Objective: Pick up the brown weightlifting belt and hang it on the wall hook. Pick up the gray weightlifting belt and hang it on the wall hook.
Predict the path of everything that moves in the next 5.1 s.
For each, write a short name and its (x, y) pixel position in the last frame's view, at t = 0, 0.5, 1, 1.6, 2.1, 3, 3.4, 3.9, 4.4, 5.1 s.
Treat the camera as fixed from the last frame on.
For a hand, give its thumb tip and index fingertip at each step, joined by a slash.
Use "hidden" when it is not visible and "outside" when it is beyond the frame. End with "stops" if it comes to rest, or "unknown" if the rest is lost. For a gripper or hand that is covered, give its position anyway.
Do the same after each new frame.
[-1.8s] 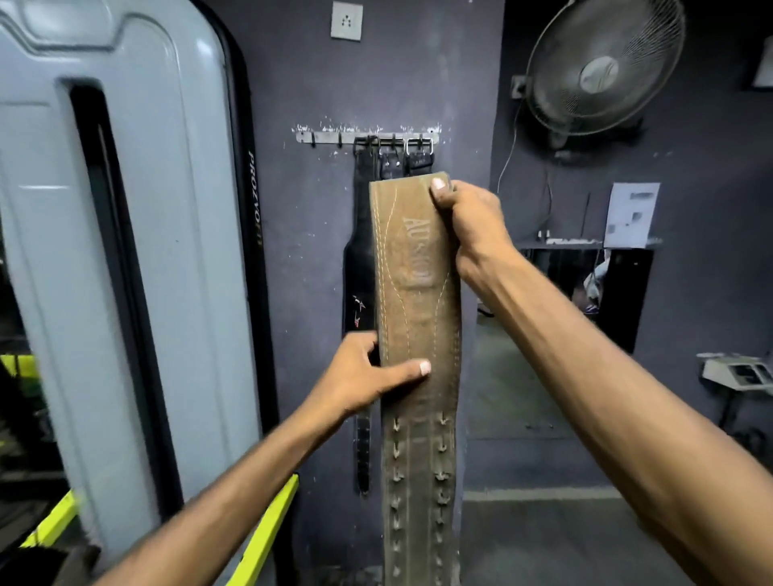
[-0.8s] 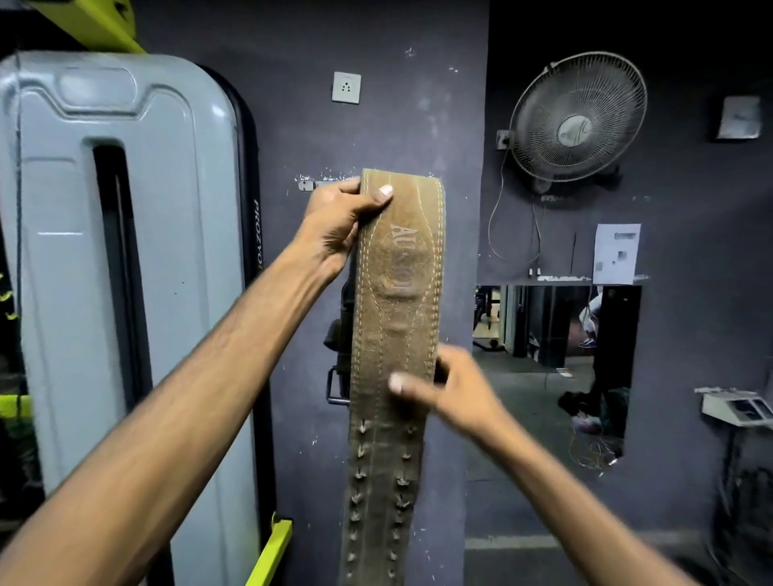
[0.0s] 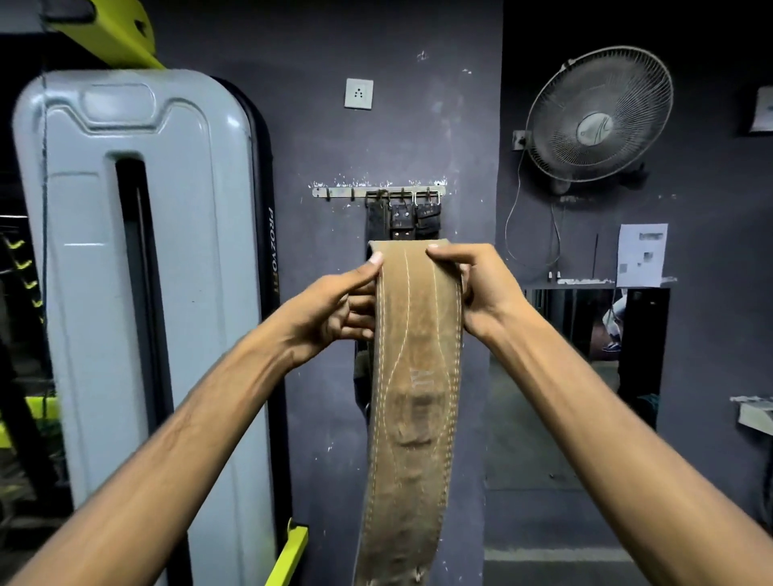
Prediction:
brown leather weightlifting belt: (414, 399) (432, 401) (393, 383) (374, 340) (363, 290) (352, 285) (354, 429) stops
left hand: (389, 263)/(392, 297) (421, 288)/(417, 272) (378, 281)/(385, 310) (352, 262)/(352, 255) (350, 217)/(345, 208) (344, 214)/(341, 206) (342, 255)/(335, 239) (337, 356)/(333, 340) outside/(327, 582) outside
right hand: (426, 254)/(413, 252) (462, 280)/(436, 296) (416, 304)/(405, 296) (377, 283)/(379, 265) (370, 241)/(380, 212) (363, 236)/(370, 209) (358, 263)/(365, 240) (359, 342)/(362, 325) (382, 560)/(379, 549) outside

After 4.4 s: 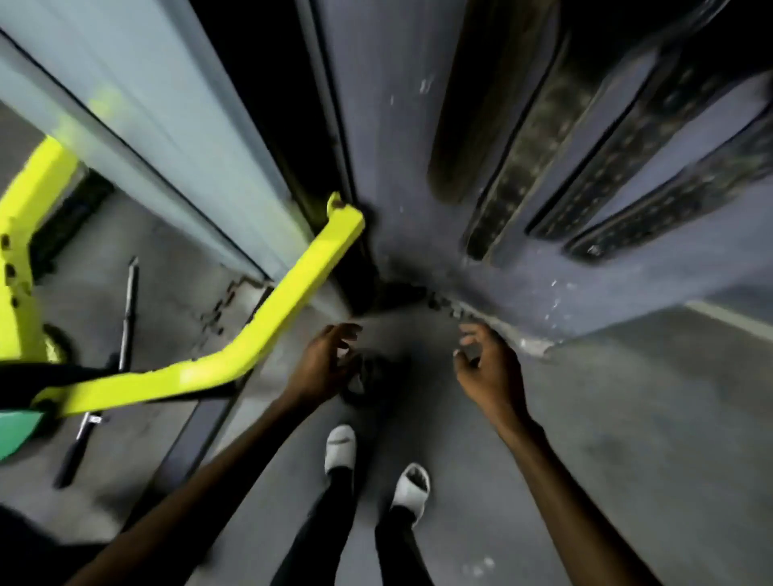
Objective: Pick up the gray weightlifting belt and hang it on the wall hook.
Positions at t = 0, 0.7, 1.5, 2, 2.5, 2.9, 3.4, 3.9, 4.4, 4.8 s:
gray worn weightlifting belt: (366, 378) (366, 378) (348, 395) (364, 412) outside hidden hidden hidden hidden hidden
left hand: (360, 362)/(359, 336) (353, 428)/(351, 414) (350, 421)/(348, 418) (349, 439)/(352, 425) outside unknown
right hand: (457, 355)/(459, 331) (371, 412)/(369, 406) (359, 387)/(359, 391) (373, 397)/(367, 405) outside unknown

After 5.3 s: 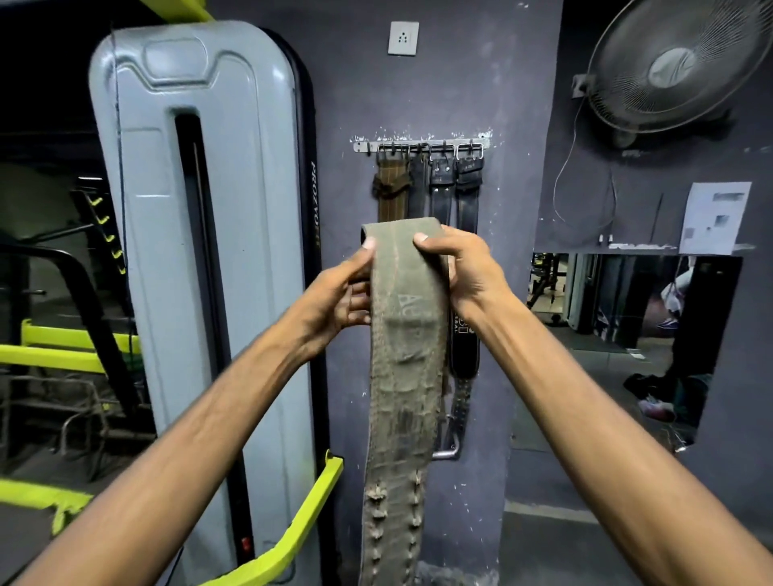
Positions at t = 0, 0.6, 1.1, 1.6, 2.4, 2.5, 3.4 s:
gray worn weightlifting belt: (406, 369) (448, 369) (407, 343) (373, 302) (371, 248) (374, 238) (367, 237)
left hand: (380, 243)/(389, 276) (417, 228)/(409, 217) (372, 206)/(392, 248) (360, 243)/(365, 236) (362, 191)/(352, 183) (364, 179)/(356, 171) (367, 186)/(356, 162)
right hand: (413, 245)/(404, 234) (460, 200)/(432, 232) (419, 235)/(411, 227) (382, 215)/(380, 220) (374, 185)/(384, 169) (375, 173)/(385, 157) (376, 184)/(382, 163)

